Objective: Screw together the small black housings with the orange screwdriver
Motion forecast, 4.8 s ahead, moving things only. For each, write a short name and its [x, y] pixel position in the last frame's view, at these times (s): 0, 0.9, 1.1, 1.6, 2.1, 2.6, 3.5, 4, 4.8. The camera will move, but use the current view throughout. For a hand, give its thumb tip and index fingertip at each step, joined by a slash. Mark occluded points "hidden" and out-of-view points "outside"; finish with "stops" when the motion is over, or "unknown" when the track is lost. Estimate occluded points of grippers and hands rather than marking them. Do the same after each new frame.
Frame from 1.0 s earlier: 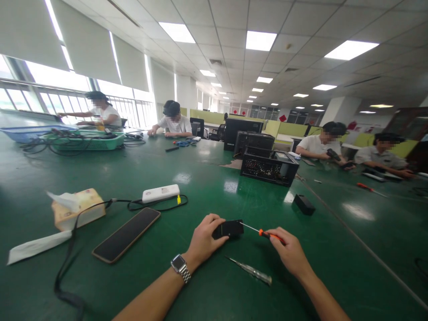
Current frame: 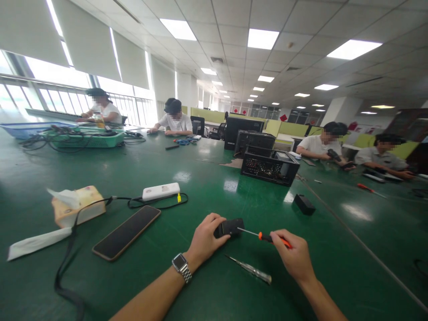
orange-handled screwdriver: [265, 237] [261, 242] [261, 241] [270, 227] [265, 236] stops
clear-handled tester screwdriver: [252, 270] [252, 270] [252, 270] [252, 270] [250, 268] [256, 243] [240, 249] [248, 268] [248, 268]
small black housing: [229, 228] [229, 228] [229, 228] [226, 226] [221, 225] [225, 227] [234, 233] [233, 237] [340, 237]
left hand: [227, 236]/[228, 222] [227, 237]/[228, 223] [228, 237]/[229, 223] [226, 234]/[224, 223] [219, 227]/[219, 219] [223, 231]/[223, 223] [230, 241]/[232, 225] [230, 243]/[231, 229] [225, 230]/[227, 222]
right hand: [272, 236]/[269, 242] [270, 238]/[268, 248] [268, 241]/[266, 243] [277, 230]/[274, 232] [256, 261]/[259, 257] [257, 245]/[260, 254] [241, 253]/[245, 261] [250, 253]/[248, 244] [337, 234]/[349, 237]

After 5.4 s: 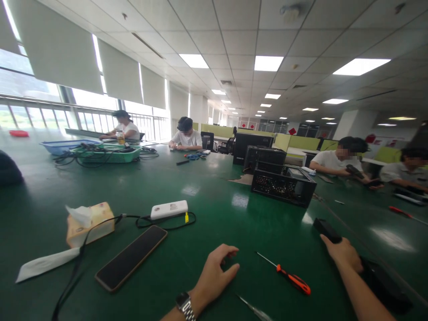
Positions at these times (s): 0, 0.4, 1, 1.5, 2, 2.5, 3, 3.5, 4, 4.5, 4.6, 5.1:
orange-handled screwdriver: [284, 273] [284, 273] [285, 284] [299, 270] [299, 271] [299, 284] [294, 283] [292, 285] [293, 291] [292, 274] stops
clear-handled tester screwdriver: [261, 315] outside [269, 318] [269, 318] [269, 318] [269, 318] [269, 318] [269, 318] [269, 318] [269, 318] [269, 318] [277, 292]
small black housing: [328, 232] [286, 252] [254, 274] [248, 262] [250, 265] [249, 264] [250, 264] [250, 267] [250, 268] [243, 264] stops
left hand: [237, 266]/[239, 253] outside/[265, 316] [246, 276]/[245, 248] [242, 269]/[242, 250] [245, 274]/[245, 255] [244, 272]/[244, 253] [244, 274]/[245, 254] [245, 275]/[246, 256] [246, 276]/[244, 257] [240, 271]/[241, 257] [240, 269]/[240, 256] [239, 267]/[238, 256]
right hand: [323, 232]/[343, 241] [292, 262]/[295, 250] [293, 294]/[288, 282] [314, 274]/[307, 271] [313, 278]/[307, 270] [314, 278]/[310, 283] [309, 280]/[303, 282] [309, 298]/[301, 288] [299, 287]/[302, 295] [296, 276]/[297, 275] [286, 285]/[289, 282] [281, 299]/[285, 311]

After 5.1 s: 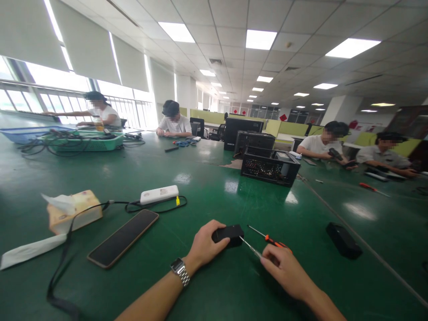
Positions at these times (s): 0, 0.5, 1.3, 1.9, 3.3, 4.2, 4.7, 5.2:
orange-handled screwdriver: [271, 241] [271, 241] [271, 241] [271, 241] [271, 241] [293, 235] [288, 237] [288, 240]
clear-handled tester screwdriver: [259, 255] [256, 252] [260, 266] [262, 281] stops
small black housing: [344, 241] [344, 241] [344, 241] [344, 241] [331, 223] [245, 240] stops
small black housing: [228, 236] [229, 236] [233, 239] [253, 246] [303, 213] stops
left hand: [227, 239]/[226, 230] [230, 243]/[228, 232] [234, 248]/[232, 231] [239, 254]/[243, 244] [228, 240]/[232, 234] [242, 254]/[243, 230] [236, 248]/[243, 231] [236, 247]/[243, 231]
right hand: [262, 260]/[264, 269] [258, 254]/[259, 263] [258, 273]/[265, 278] [263, 254]/[259, 234] [333, 230]/[340, 226] [306, 231]/[302, 235] [300, 235]/[297, 239] [299, 239]/[296, 242]

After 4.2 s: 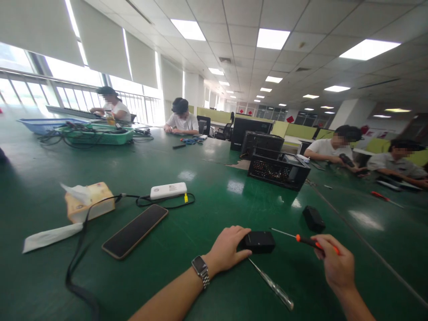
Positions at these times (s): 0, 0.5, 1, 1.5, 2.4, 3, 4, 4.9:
orange-handled screwdriver: [306, 240] [301, 241] [302, 244] [302, 243] [300, 240] [297, 249] [297, 239] [286, 249]
clear-handled tester screwdriver: [273, 286] [273, 286] [273, 286] [273, 286] [273, 286] [273, 286] [273, 286] [278, 254]
small black housing: [257, 242] [257, 239] [257, 240] [258, 240] [257, 241] [257, 238] [252, 237] [243, 237]
left hand: [251, 255]/[252, 231] [245, 248]/[252, 232] [245, 248]/[252, 232] [245, 248]/[254, 233] [246, 250]/[254, 234] [245, 248]/[252, 231] [240, 244]/[244, 226] [236, 238]/[237, 229]
right hand: [318, 237]/[313, 240] [312, 240]/[308, 244] [311, 244]/[307, 247] [313, 245]/[310, 243] [311, 246]/[311, 240] [307, 248]/[304, 249] [300, 243]/[300, 236] [278, 257]/[282, 265]

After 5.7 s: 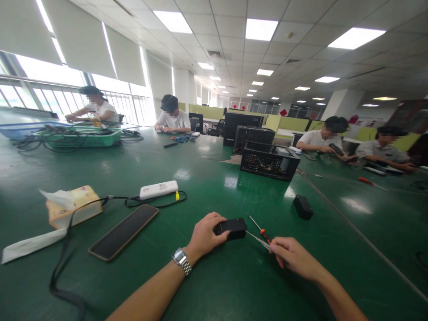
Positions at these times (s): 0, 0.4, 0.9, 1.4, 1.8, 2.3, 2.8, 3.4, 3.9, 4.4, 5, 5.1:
clear-handled tester screwdriver: [267, 247] [268, 245] [267, 243] [269, 242] [252, 245] [249, 245] [246, 245] [248, 263] [248, 263] [248, 263] [250, 274] [249, 273]
small black housing: [231, 229] [231, 228] [233, 229] [238, 231] [239, 232] [239, 233] [240, 234] [238, 229] [330, 227] [333, 233] stops
small black housing: [303, 207] [303, 207] [303, 207] [303, 207] [303, 207] [303, 207] [303, 207] [303, 207] [303, 207] [303, 207] [284, 208] [260, 215]
left hand: [227, 232]/[228, 222] [227, 232]/[228, 223] [231, 234]/[231, 224] [234, 237]/[235, 227] [235, 238]/[235, 227] [237, 243]/[235, 227] [235, 242]/[235, 225] [232, 237]/[234, 225] [224, 229]/[229, 228] [226, 230]/[230, 230] [243, 274]/[242, 269] [242, 273]/[240, 262]
right hand: [269, 246]/[273, 258] [270, 242]/[273, 256] [267, 241]/[270, 256] [268, 238]/[269, 250] [252, 244]/[251, 252] [249, 246]/[250, 250] [244, 248]/[248, 249] [252, 252]/[253, 232] [330, 222]/[334, 220] [298, 214]/[313, 209] [286, 213]/[291, 205] [268, 223]/[267, 211]

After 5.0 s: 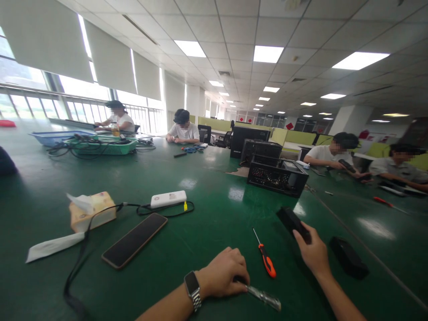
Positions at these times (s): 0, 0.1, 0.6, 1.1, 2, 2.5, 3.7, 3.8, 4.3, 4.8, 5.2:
orange-handled screwdriver: [263, 252] [263, 252] [266, 252] [274, 246] [278, 247] [278, 244] [271, 254] [271, 255] [271, 259] stops
small black housing: [294, 225] [268, 231] [242, 249] [234, 240] stops
left hand: [252, 296]/[250, 290] [251, 294]/[249, 281] [239, 254]/[239, 240] [231, 247]/[234, 232] [234, 252]/[239, 237] stops
right hand: [296, 231]/[301, 223] [277, 241]/[276, 228] [272, 264]/[268, 252] [293, 248]/[283, 243] [291, 255]/[287, 246] [289, 252]/[286, 243] [283, 259]/[279, 253] [283, 260]/[278, 253] [283, 266]/[277, 262] [283, 271]/[277, 264] [282, 270]/[276, 263]

